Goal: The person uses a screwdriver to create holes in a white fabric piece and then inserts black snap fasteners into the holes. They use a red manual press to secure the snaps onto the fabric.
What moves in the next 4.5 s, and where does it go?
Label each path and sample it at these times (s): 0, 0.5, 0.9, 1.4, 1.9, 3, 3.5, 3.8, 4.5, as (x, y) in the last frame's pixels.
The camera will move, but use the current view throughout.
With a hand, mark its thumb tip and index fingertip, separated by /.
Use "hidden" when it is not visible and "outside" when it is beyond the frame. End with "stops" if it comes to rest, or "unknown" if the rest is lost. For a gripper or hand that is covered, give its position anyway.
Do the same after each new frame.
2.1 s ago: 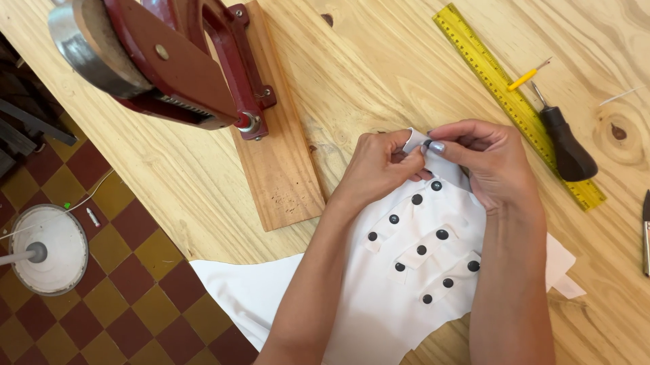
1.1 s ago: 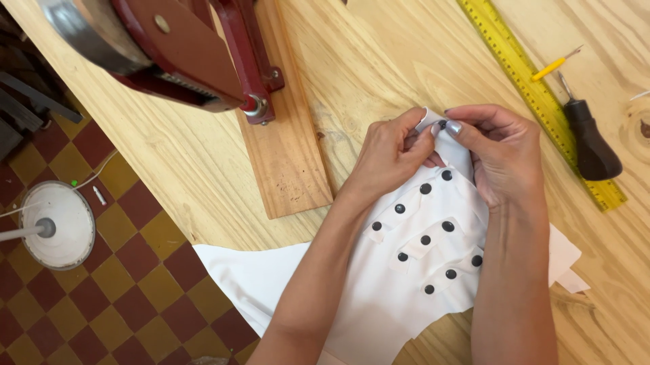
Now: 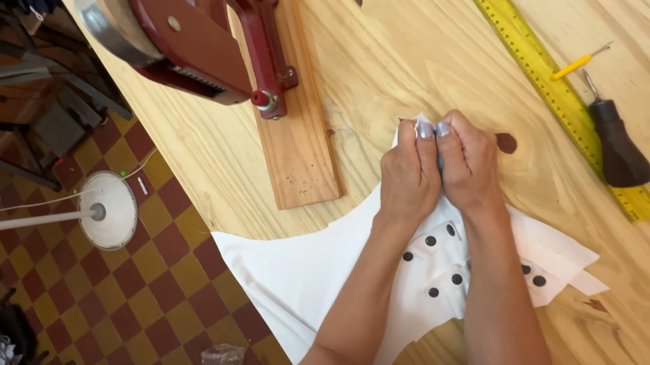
white fabric piece with black snaps: (418, 262) (418, 260) (419, 263) (419, 265) (427, 262) (341, 258) (351, 275) (354, 272) (352, 226)
left hand: (425, 129)/(428, 139) (424, 140)/(423, 145) (433, 144)/(429, 148) (433, 131)/(427, 150) (452, 145)/(449, 141) (236, 122)/(241, 123) (228, 104)/(242, 120) (264, 108)/(257, 106) (281, 91)/(269, 77)
right hand: (444, 127)/(443, 147) (442, 134)/(437, 146) (447, 140)/(444, 146) (457, 130)/(460, 127) (462, 137)/(468, 131) (338, 111)/(325, 99) (366, 106)/(364, 87) (367, 78)/(355, 75) (322, 86)/(330, 60)

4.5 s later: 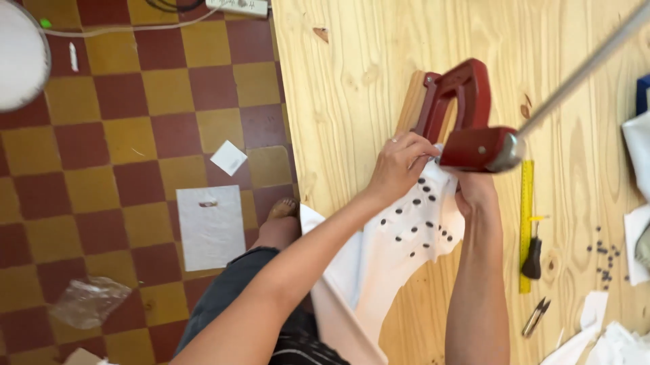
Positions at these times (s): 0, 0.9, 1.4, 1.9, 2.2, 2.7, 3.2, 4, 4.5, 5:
white fabric piece with black snaps: (396, 243) (386, 258) (377, 259) (378, 260) (373, 265) (373, 265) (373, 265) (373, 265) (373, 265) (370, 261)
metal press lever with red grip: (584, 69) (551, 112) (516, 197) (484, 272) (467, 312) (407, 337) (418, 323) (368, 329) (473, 307) (530, 190)
left hand: (429, 158)/(435, 152) (431, 178)/(434, 168) (426, 177)/(428, 166) (423, 176)/(428, 163) (429, 136)/(428, 120) (448, 111)/(458, 110) (473, 110)/(473, 106) (497, 103)/(470, 102) (429, 107)/(462, 77) (412, 177)/(419, 163)
right hand: (438, 162)/(447, 149) (543, 28)/(545, 17) unknown

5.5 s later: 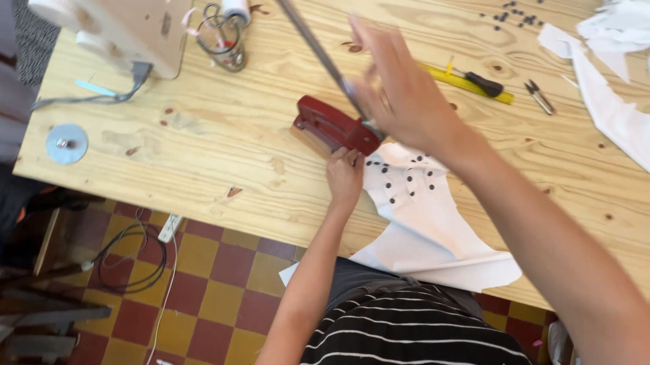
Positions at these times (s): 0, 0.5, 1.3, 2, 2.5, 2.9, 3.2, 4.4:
white fabric piece with black snaps: (421, 218) (433, 209) (504, 194) (486, 184) (476, 191) (494, 170) (487, 177) (493, 165)
dark-handled screwdriver (awl): (482, 83) (482, 83) (482, 83) (482, 83) (482, 83) (482, 83) (493, 80) (531, 132)
left hand: (361, 155)/(360, 156) (398, 170)/(398, 166) (521, 130)/(519, 129) (489, 125)/(484, 107) (487, 134)/(478, 111) (472, 106)/(476, 100) (465, 118)/(473, 106) (478, 112)/(477, 113)
right hand: (348, 83)/(350, 24) (500, 197)/(516, 150) (593, 172)/(584, 160) (538, 146)/(542, 138) (555, 146)/(561, 149) (490, 92)/(502, 74) (495, 87)/(502, 78) (531, 133)/(535, 129)

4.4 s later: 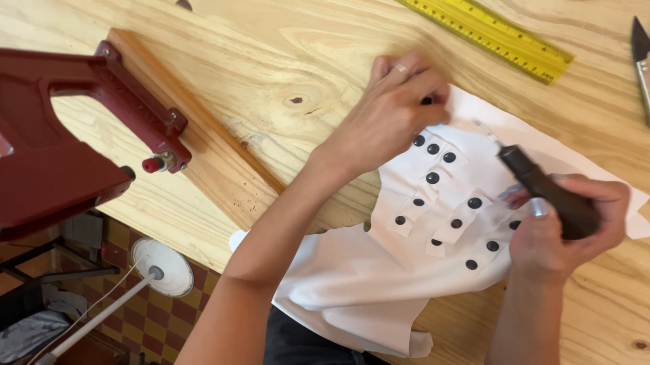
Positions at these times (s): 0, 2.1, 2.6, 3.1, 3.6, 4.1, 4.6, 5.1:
white fabric piece with black snaps: (432, 228) (430, 242) (425, 227) (428, 229) (427, 230) (428, 229) (432, 225) (426, 226)
dark-handled screwdriver (awl): (546, 191) (621, 147) (544, 153) (529, 159) (530, 160) (529, 160) (472, 188) (456, 184)
left hand: (444, 113)/(437, 118) (502, 157)/(530, 157) (410, 93)/(432, 86) (426, 104)/(433, 109) (410, 97)/(423, 113) (422, 110)/(447, 100) (429, 98)/(433, 114) (437, 103)/(448, 119)
right hand: (543, 197)/(566, 185) outside/(648, 202) (558, 159)/(567, 151) (529, 161)/(548, 152) (529, 161)/(550, 155) (529, 161)/(551, 155) (455, 194)/(475, 190) (446, 192)/(468, 172)

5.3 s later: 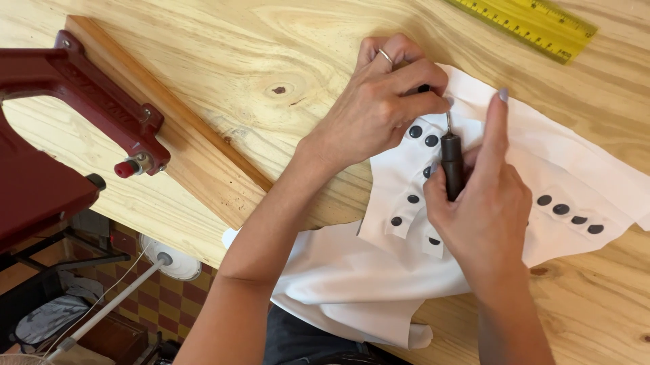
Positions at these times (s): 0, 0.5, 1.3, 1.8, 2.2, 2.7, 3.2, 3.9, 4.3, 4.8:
white fabric piece with black snaps: (419, 223) (415, 221) (415, 224) (417, 223) (415, 225) (413, 228) (408, 236) (404, 252) (405, 253) (408, 256)
dark-handled screwdriver (awl): (452, 162) (444, 166) (441, 166) (442, 166) (444, 167) (445, 167) (442, 154) (437, 180) (436, 184) (438, 185)
left hand: (429, 83)/(442, 105) (430, 84)/(439, 98) (442, 94)/(436, 99) (432, 87)/(438, 102) (440, 93)/(433, 102) (437, 91)/(431, 103) (453, 83)/(453, 76) (445, 87)/(448, 91) (451, 88)/(451, 101) (453, 88)/(452, 101)
right hand: (443, 175)/(505, 101) (439, 161)/(454, 113) (435, 168)/(453, 109) (437, 168)/(456, 112) (434, 162)/(455, 112) (437, 163)/(456, 112) (437, 154)/(459, 102) (439, 144)/(468, 109) (434, 147)/(460, 108) (437, 146)/(457, 109)

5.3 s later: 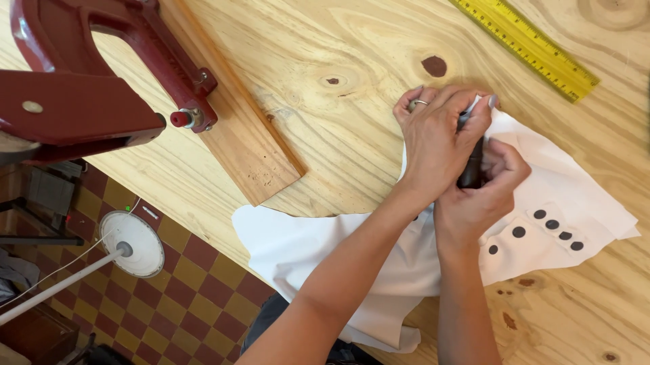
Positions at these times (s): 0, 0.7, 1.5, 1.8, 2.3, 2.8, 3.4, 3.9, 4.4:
white fabric piece with black snaps: (421, 243) (421, 238) (413, 224) (411, 226) (412, 233) (415, 234) (409, 231) (412, 237) (420, 236)
dark-handled screwdriver (awl): (471, 162) (459, 145) (460, 143) (463, 142) (458, 146) (456, 145) (457, 144) (459, 146) (452, 151)
left hand: (490, 102)/(486, 102) (448, 97)/(460, 121) (454, 94)/(476, 121) (455, 94)/(477, 123) (446, 98)/(470, 120) (447, 96)/(466, 121) (446, 97)/(459, 126) (442, 102)/(454, 126) (439, 94)/(449, 120)
right hand: (451, 143)/(495, 143) (464, 149)/(481, 119) (462, 149)/(473, 118) (455, 147)/(466, 117) (458, 143)/(471, 113) (459, 146)/(474, 114) (459, 147)/(475, 114) (451, 158)/(466, 116) (451, 153)/(484, 116)

